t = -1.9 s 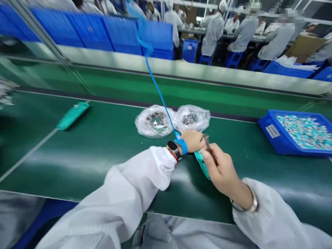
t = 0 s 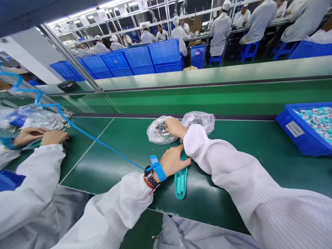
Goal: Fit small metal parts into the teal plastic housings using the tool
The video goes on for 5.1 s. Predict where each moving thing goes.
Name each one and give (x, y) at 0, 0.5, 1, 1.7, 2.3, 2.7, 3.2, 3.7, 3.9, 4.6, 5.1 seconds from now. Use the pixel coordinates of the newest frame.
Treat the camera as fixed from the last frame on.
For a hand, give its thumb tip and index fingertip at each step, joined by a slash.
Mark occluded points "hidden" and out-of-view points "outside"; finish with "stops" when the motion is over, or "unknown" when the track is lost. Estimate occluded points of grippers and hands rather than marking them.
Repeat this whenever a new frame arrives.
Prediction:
thin metal rod tool: hidden hidden hidden hidden (185, 119) (215, 157) (205, 179) (190, 203) (199, 186) (209, 153) (207, 154)
teal plastic housing: (181, 176) (189, 172) (189, 171) (188, 171) (199, 161) stops
small metal spring contact: hidden hidden hidden hidden hidden hidden (187, 204) (192, 186) (193, 179) (199, 159) (198, 160)
left hand: (189, 158)/(187, 152) (198, 152)/(193, 148) (197, 152)/(192, 149) (197, 151)/(192, 148) (207, 144)/(204, 144) (209, 142)/(205, 144) stops
right hand: (165, 128)/(166, 127) (169, 126)/(168, 125) (168, 128)/(167, 125) (170, 128)/(168, 124) (179, 128)/(181, 127) (204, 166)/(210, 169) (197, 186)/(199, 190) (186, 209)/(187, 211) (190, 193)/(194, 193) (199, 162)/(201, 159) (201, 157)/(203, 162)

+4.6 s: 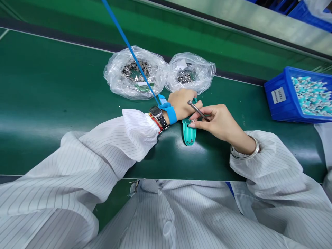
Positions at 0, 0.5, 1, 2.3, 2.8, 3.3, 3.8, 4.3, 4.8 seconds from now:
thin metal rod tool: (202, 115) (198, 117) (198, 115) (201, 127) (199, 118) (200, 115) (199, 116) (199, 116) (213, 91)
right hand: (188, 125)/(190, 123) (190, 120)/(191, 125) (193, 121)/(192, 124) (195, 126)/(193, 131) (188, 124)/(191, 125) (188, 124)/(191, 124) (188, 123)/(191, 125) (190, 123)/(192, 125) (200, 95)/(201, 98)

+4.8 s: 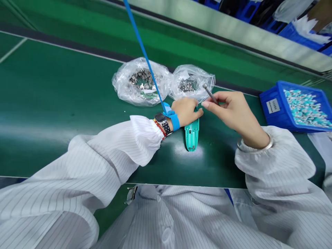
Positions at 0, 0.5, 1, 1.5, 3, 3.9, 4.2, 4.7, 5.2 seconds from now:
thin metal rod tool: (214, 100) (190, 84) (209, 87) (226, 112) (202, 124) (203, 128) (207, 114) (236, 106) (233, 105)
right hand: (202, 103)/(203, 106) (186, 92)/(186, 91) (194, 83)/(197, 84) (211, 111)/(213, 111) (192, 127)/(195, 131) (193, 130)/(196, 135) (205, 117)/(206, 128) (292, 79)/(241, 106) (253, 83)/(232, 107)

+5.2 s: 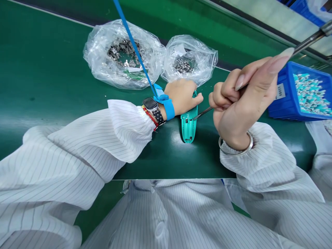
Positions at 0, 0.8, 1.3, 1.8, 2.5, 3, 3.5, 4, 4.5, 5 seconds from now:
thin metal rod tool: (246, 86) (239, 90) (246, 79) (237, 82) (239, 119) (233, 123) (256, 90) (211, 114) (268, 121) outside
teal plastic housing: (189, 119) (189, 120) (189, 119) (189, 119) (189, 119) (189, 119) (186, 118) (206, 119) (279, 129) outside
left hand: (201, 93)/(192, 96) (199, 95)/(192, 97) (199, 95)/(191, 98) (200, 95)/(193, 96) (199, 96)/(191, 96) (199, 95)/(192, 94) (199, 92)/(189, 98) (195, 80)/(189, 92) (195, 82)/(188, 94) (195, 90)/(187, 104)
right hand: (281, 51)/(244, 89) (258, 75)/(214, 76) (279, 53)/(236, 72) (251, 65)/(197, 76) (269, 96)/(239, 123) (243, 114)/(224, 130) (226, 97)/(216, 102) (211, 123)/(211, 105) unknown

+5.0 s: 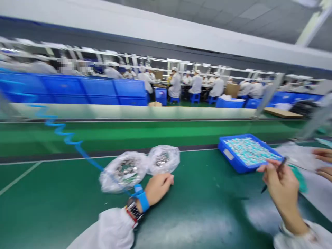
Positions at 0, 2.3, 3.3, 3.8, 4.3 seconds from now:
thin metal rod tool: (274, 174) (186, 176) (187, 181) (187, 183) (184, 191)
teal plastic housing: hidden hidden (156, 219) (167, 213) (167, 210)
right hand: (264, 161)/(261, 159) (175, 179)/(171, 179) (136, 161)/(135, 161) (180, 194)/(182, 192) (177, 199)/(175, 203)

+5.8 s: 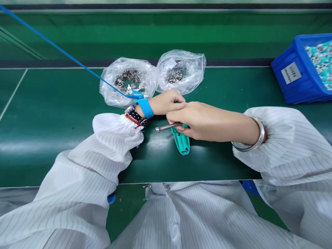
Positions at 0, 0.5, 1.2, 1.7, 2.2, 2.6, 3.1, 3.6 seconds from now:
thin metal rod tool: (179, 124) (171, 131) (184, 127) (186, 67) (184, 62) (202, 96) (195, 118) (192, 129)
left hand: (186, 108)/(179, 116) (192, 106)/(177, 115) (192, 105)/(174, 111) stops
right hand: (181, 126)/(186, 129) (185, 126)/(182, 134) (187, 129)/(177, 138) (181, 77)/(181, 77) (176, 74)/(181, 74) (179, 99)/(187, 101) (181, 130)/(185, 131) (192, 127)/(190, 133)

